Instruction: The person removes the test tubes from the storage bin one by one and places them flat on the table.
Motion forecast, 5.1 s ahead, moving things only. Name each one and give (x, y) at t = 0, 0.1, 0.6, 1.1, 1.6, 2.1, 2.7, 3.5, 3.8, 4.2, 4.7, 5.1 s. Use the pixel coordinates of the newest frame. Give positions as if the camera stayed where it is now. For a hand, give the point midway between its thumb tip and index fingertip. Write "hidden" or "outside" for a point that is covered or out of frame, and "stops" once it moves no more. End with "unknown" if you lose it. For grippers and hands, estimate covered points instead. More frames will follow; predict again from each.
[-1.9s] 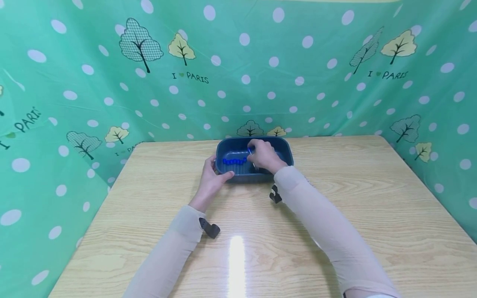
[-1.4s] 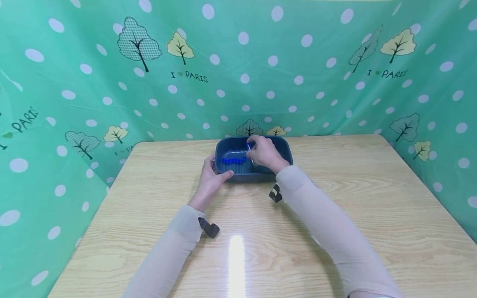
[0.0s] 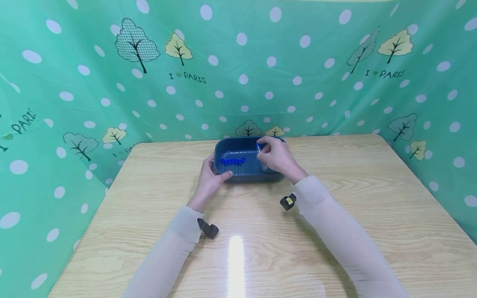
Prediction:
clear test tube with blue cap: (261, 155) (262, 155) (268, 155) (276, 155) (285, 154) (293, 152) (301, 152) (300, 158) (298, 160) (295, 162) (293, 163) (293, 166)
right hand: (256, 148) (257, 148) (264, 149) (273, 147) (283, 146) (292, 143) (300, 143) (299, 151) (296, 153) (291, 154) (291, 156) (289, 159)

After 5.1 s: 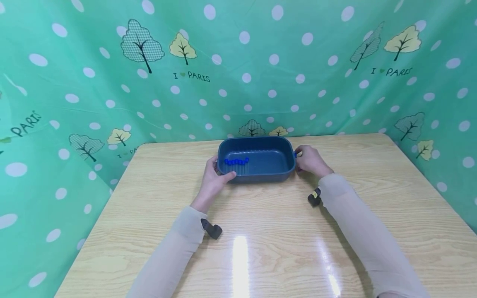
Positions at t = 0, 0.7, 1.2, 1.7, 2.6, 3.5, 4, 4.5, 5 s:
right hand: (294, 157) (294, 157) (295, 155) (295, 155) (298, 153) (293, 147) (283, 146) (271, 148) (262, 152)

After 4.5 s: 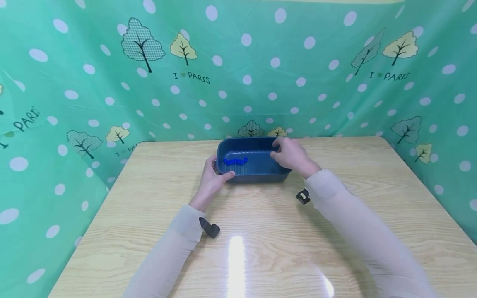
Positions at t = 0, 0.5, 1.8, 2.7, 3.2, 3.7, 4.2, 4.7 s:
right hand: (270, 150) (261, 153) (249, 157) (244, 162) stops

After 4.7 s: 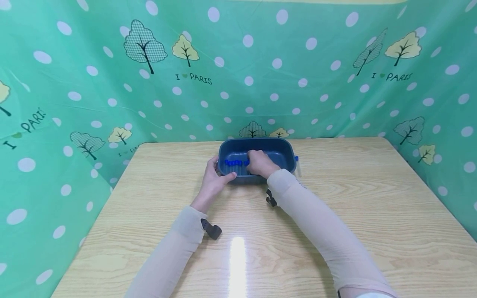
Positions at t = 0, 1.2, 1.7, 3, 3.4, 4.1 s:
clear test tube with blue cap: (248, 166) (250, 164) (251, 162) (258, 158) (262, 158) (270, 159)
right hand: (245, 164) (245, 159) (245, 155) (251, 151) (256, 152) (264, 155)

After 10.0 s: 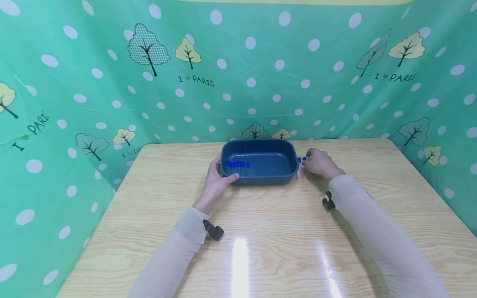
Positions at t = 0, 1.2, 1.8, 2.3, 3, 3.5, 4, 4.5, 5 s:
right hand: (305, 158) (304, 155) (301, 154) (297, 152) (283, 153) (271, 155) (263, 155) (258, 156) (253, 158)

